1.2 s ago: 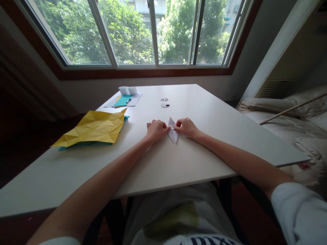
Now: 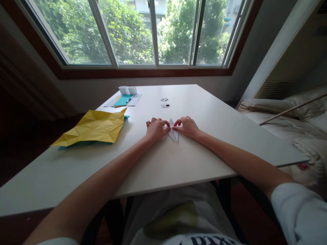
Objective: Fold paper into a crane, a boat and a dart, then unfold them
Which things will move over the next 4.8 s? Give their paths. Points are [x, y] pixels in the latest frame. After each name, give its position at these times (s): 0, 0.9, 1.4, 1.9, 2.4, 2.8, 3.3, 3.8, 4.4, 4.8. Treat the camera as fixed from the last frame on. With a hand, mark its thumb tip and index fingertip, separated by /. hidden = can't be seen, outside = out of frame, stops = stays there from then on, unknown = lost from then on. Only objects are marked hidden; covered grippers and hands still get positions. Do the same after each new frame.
white origami paper crane: [173, 131] [173, 129] [171, 121] [173, 121] [173, 129] [172, 129] [174, 129] [174, 126] [170, 120] [172, 123]
left hand: [171, 128]/[169, 127] [166, 132]/[172, 127] [168, 126]/[170, 116] [170, 125]/[172, 119] [171, 127]/[171, 125] [171, 129]/[170, 127] [171, 124]/[170, 127] [172, 129]/[170, 131] [171, 121]/[167, 120] [174, 124]/[170, 119]
right hand: [173, 128]/[175, 127] [179, 130]/[171, 126] [177, 123]/[174, 121] [176, 118]/[176, 118] [175, 126]/[175, 126] [176, 128]/[173, 128] [175, 126]/[173, 125] [175, 127]/[173, 127] [176, 118]/[174, 121] [176, 120]/[177, 122]

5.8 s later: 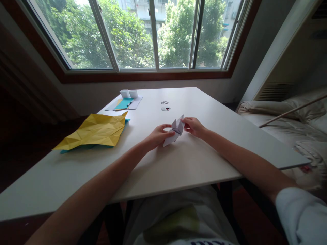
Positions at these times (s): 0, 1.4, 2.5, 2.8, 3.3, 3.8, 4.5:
left hand: [177, 132]/[174, 127] [169, 125]/[169, 124] [172, 121]/[171, 118] [171, 121]/[170, 122] [169, 121]/[169, 121] [168, 123]/[169, 122] [173, 127]/[170, 125]
right hand: [180, 120]/[181, 122] [176, 125]/[174, 120] [173, 127]/[172, 125] [175, 124]/[172, 122] [172, 130]/[171, 124] stops

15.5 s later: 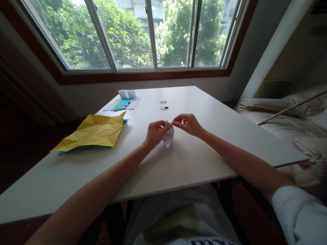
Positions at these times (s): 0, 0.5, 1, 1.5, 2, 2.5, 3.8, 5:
white origami paper crane: [169, 135] [168, 136] [167, 135] [167, 135] [169, 134] [174, 134] [174, 122] [204, 102]
left hand: [173, 125]/[171, 127] [173, 125]/[171, 128] [171, 125]/[170, 127] [171, 125]/[169, 127] [167, 119]/[169, 122] [168, 128]/[167, 125] [169, 128]/[164, 124] [164, 119]/[161, 120]
right hand: [172, 123]/[173, 124] [174, 123]/[174, 125] [174, 123]/[174, 124] [174, 125]/[175, 126] [173, 124]/[174, 125] [175, 122]/[174, 122] [177, 119]/[177, 117] [205, 99]/[205, 99]

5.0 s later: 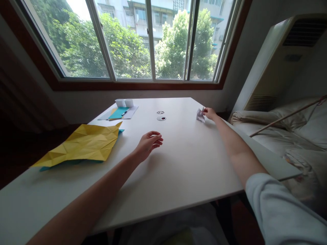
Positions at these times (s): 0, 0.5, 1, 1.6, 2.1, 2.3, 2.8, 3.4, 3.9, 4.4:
white origami paper crane: [201, 116] [200, 115] [200, 115] [199, 114] [199, 115] [197, 114] [164, 130] [169, 134] [170, 132] [162, 133]
left hand: [163, 135]/[160, 136] [164, 136]/[160, 136] [164, 136]/[161, 136] [164, 137]/[161, 136] [164, 137]/[161, 137] [164, 136]/[161, 137] [167, 135]/[167, 141] [168, 142]/[166, 146] [171, 144]/[167, 147] [166, 140]/[164, 143]
right hand: [202, 113]/[202, 113] [202, 115]/[202, 113] [203, 113]/[202, 112] [202, 113]/[203, 111] [201, 115]/[202, 113] [198, 114]/[200, 113] [168, 129]/[170, 129] [169, 129]/[170, 126] [171, 128]/[172, 125] [168, 127]/[168, 126]

